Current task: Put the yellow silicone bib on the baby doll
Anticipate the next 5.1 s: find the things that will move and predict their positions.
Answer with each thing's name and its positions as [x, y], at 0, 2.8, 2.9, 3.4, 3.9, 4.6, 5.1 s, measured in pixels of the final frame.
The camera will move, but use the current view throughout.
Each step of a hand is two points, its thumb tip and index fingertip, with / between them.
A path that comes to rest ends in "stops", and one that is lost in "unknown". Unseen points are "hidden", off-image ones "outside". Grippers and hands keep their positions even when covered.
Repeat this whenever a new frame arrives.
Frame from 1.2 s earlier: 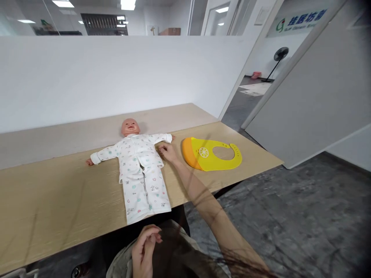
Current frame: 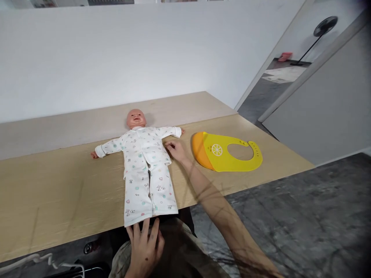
left hand: [157, 231]/[158, 220] [159, 216]/[160, 205] [160, 216]/[160, 205] [159, 217]/[161, 206] [159, 217]/[161, 206] [161, 218]/[159, 207] [160, 218]/[159, 208]
right hand: [168, 146]/[164, 146] [238, 161]/[243, 161] [238, 161]/[242, 161] [229, 151]/[230, 149] unknown

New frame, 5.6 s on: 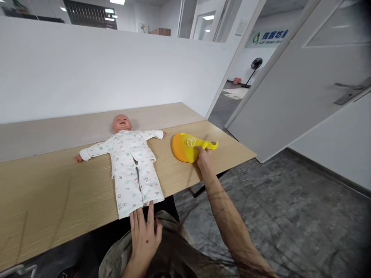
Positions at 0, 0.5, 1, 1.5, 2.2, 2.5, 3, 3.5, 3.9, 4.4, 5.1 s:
yellow silicone bib: [187, 140] [182, 136] [163, 178] [153, 200] [127, 131] [127, 134] [127, 138] [127, 140] [127, 141] stops
left hand: [151, 218]/[151, 202] [155, 231]/[161, 216] [115, 196]/[125, 190] [121, 191]/[133, 176] [114, 124]/[114, 120] [115, 127]/[114, 125] [115, 133]/[113, 132] [116, 130]/[118, 131] [114, 130]/[116, 129] [111, 129]/[114, 127] [108, 128]/[113, 125]

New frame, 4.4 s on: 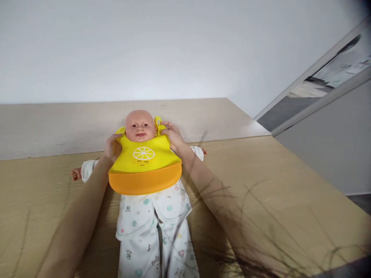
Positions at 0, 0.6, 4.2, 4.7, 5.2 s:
yellow silicone bib: [144, 156] [143, 160] [146, 167] stops
baby doll in white pajamas: [151, 198] [152, 204] [151, 209] stops
left hand: [123, 135]/[128, 131] [119, 133]/[126, 128] [124, 137]/[122, 135] [126, 137]/[123, 137] [127, 137]/[125, 139]
right hand: [161, 131]/[160, 124] [157, 130]/[160, 123] [146, 136]/[144, 134] [146, 138]/[145, 137] [144, 136]/[143, 136]

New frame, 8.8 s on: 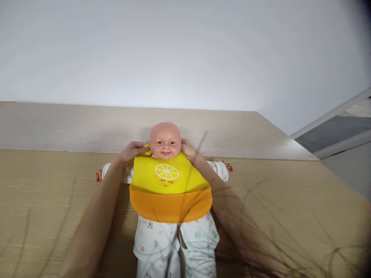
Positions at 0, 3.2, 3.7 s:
left hand: [152, 148]/[149, 153] [150, 146]/[148, 147] [150, 144]/[151, 139]

